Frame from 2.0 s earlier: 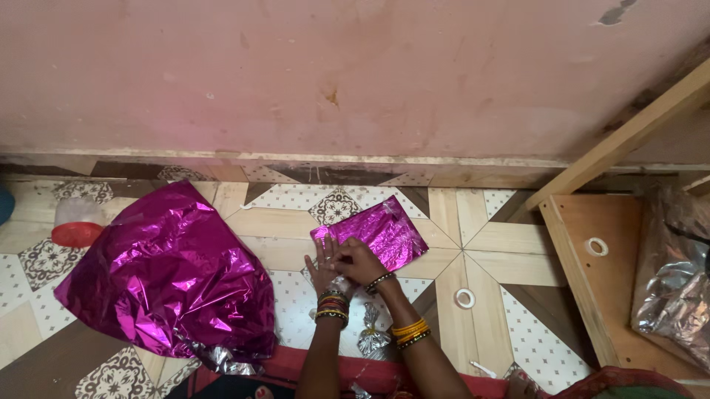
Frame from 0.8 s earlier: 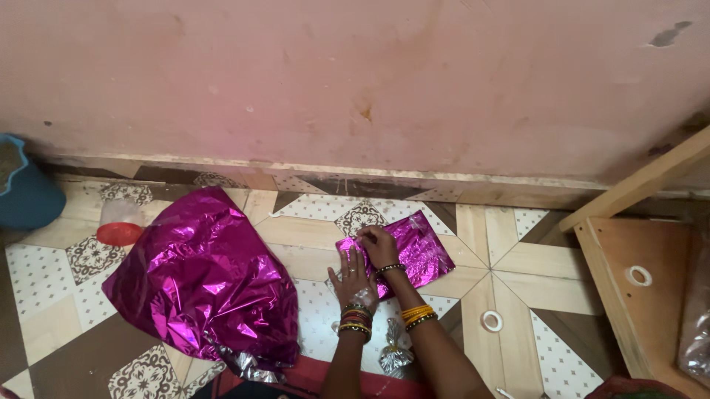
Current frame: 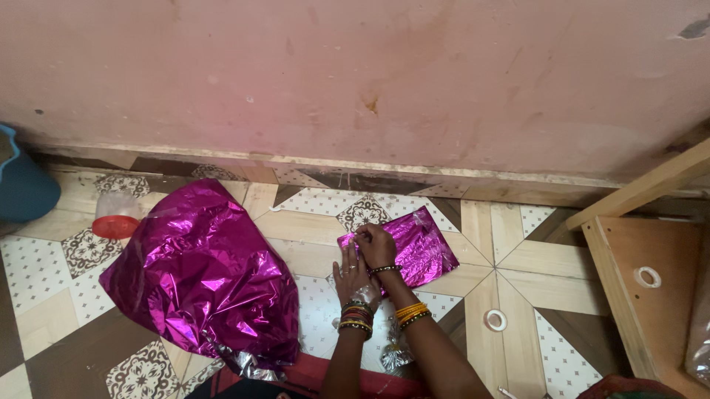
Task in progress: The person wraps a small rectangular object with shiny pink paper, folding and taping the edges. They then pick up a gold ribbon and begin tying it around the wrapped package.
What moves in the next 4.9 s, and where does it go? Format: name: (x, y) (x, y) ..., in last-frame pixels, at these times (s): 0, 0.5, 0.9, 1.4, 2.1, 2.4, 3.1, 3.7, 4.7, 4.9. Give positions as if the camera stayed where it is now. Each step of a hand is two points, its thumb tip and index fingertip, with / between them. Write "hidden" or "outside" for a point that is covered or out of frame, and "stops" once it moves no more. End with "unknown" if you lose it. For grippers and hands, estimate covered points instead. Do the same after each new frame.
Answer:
left hand: (373, 279)/(355, 249) (371, 274)/(355, 243) (370, 267)/(354, 243) (368, 273)/(354, 243) (372, 263)/(358, 242) (368, 274)/(358, 243) (373, 276)/(358, 244) (368, 272)/(358, 242) stops
right hand: (356, 237)/(358, 232) (363, 231)/(366, 227) (375, 229)/(373, 224) (359, 247)/(355, 228) (374, 257)/(370, 252) (366, 269)/(367, 269) (360, 280)/(360, 270) (368, 264)/(370, 266) (361, 248)/(362, 246) (361, 248)/(362, 246)

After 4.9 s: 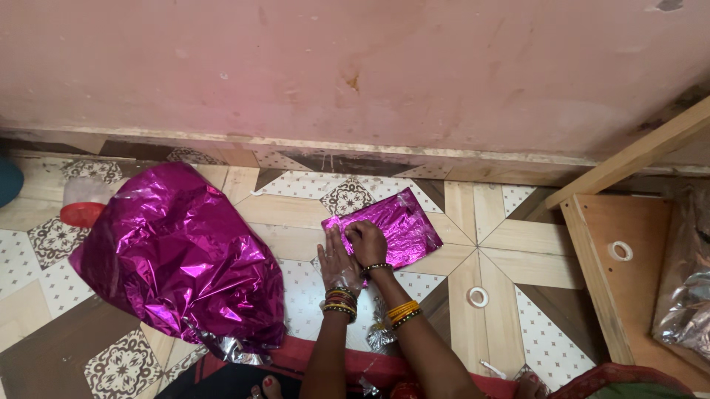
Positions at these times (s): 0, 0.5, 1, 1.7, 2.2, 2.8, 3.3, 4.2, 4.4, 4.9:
left hand: (351, 259)/(333, 227) (357, 261)/(336, 228) (364, 270)/(348, 247) (367, 283)/(349, 246) (366, 281)/(353, 245) (373, 269)/(352, 247) (374, 272)/(353, 251) (381, 275)/(350, 251) (380, 275)/(351, 250) (374, 280)/(350, 250)
right hand: (348, 232)/(349, 230) (347, 229)/(348, 228) (345, 229)/(347, 227) (370, 289)/(372, 287) (368, 272)/(368, 273) (367, 240)/(369, 243) (359, 240)/(363, 241) (357, 242)/(363, 235) (356, 244)/(350, 242) (368, 252)/(352, 242)

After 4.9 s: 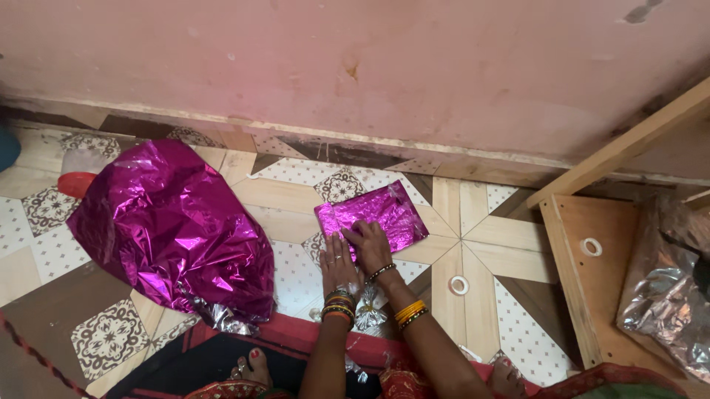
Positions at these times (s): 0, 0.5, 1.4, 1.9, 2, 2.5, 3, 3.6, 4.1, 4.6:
left hand: (361, 268)/(340, 238) (358, 265)/(338, 236) (345, 262)/(338, 238) (346, 273)/(351, 256) (357, 263)/(355, 251) (353, 268)/(351, 253) (346, 262)/(338, 236) stops
right hand: (358, 241)/(342, 230) (362, 241)/(358, 234) (354, 263)/(353, 258) (350, 274)/(343, 269) (342, 280)/(334, 274) (339, 289)/(335, 288) (362, 238)/(359, 235) (347, 242)/(347, 237) (347, 244)/(347, 238) (348, 247)/(353, 238)

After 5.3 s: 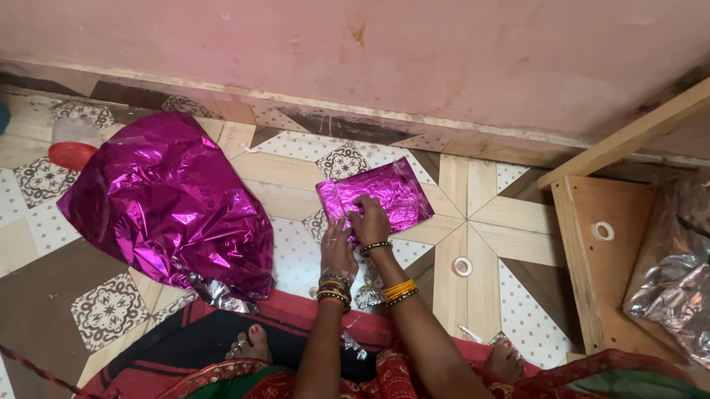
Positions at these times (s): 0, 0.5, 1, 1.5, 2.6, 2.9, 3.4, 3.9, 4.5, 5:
left hand: (346, 242)/(349, 228) (346, 241)/(350, 231) (347, 242)/(346, 225) (336, 244)/(344, 226) (347, 246)/(341, 227) (346, 245)/(336, 227) (345, 244)/(341, 228) (346, 246)/(341, 240) (348, 246)/(341, 242) (337, 243)/(336, 238)
right hand: (349, 213)/(356, 203) (351, 216)/(358, 208) (362, 228)/(362, 222) (359, 242)/(354, 235) (351, 245)/(347, 234) (351, 243)/(345, 235) (354, 242)/(349, 235) (353, 244)/(352, 238) stops

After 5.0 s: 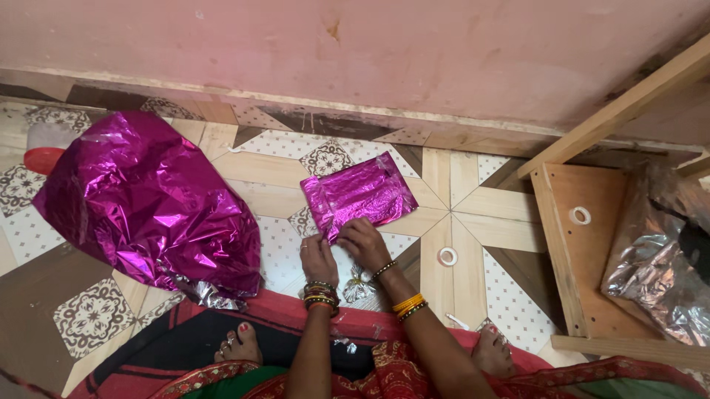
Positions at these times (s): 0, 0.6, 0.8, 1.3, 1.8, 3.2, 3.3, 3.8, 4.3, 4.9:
left hand: (323, 241)/(322, 236) (327, 244)/(324, 240) (327, 243)/(323, 240) (328, 243)/(326, 240) (333, 245)/(330, 240) (332, 246)/(328, 239) (331, 245)/(327, 242) (333, 245)/(329, 241) (333, 245)/(329, 243) (332, 252)/(325, 236)
right hand: (338, 241)/(341, 236) (333, 245)/(334, 239) (331, 244)/(334, 238) (334, 243)/(336, 240) (335, 236)/(336, 239) (339, 241)/(335, 232) (339, 241)/(332, 236) (344, 242)/(336, 239) (339, 238)/(330, 226) (338, 241)/(330, 222)

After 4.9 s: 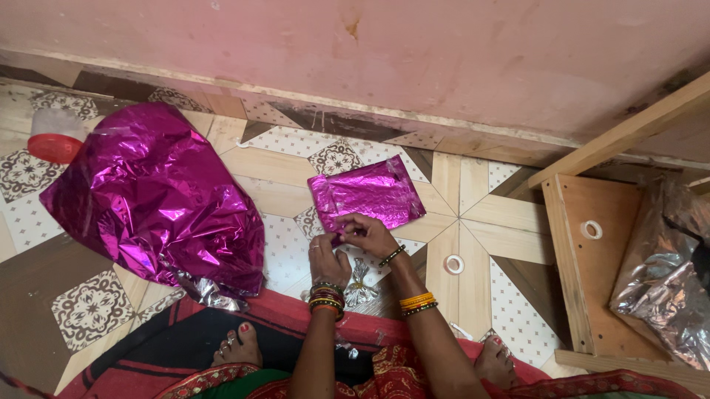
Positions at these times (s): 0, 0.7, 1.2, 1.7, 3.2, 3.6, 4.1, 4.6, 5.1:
left hand: (338, 251)/(332, 235) (330, 244)/(331, 233) (328, 243)/(329, 232) (332, 243)/(330, 229) (338, 242)/(337, 241) (340, 247)/(340, 240) (341, 236)/(333, 239) stops
right hand: (344, 241)/(338, 221) (345, 248)/(340, 236) (342, 248)/(337, 233) (336, 244)/(339, 237) (346, 237)/(343, 233) (348, 237)/(345, 232) (350, 237)/(347, 234) (341, 227)/(341, 223) (342, 223)/(344, 221)

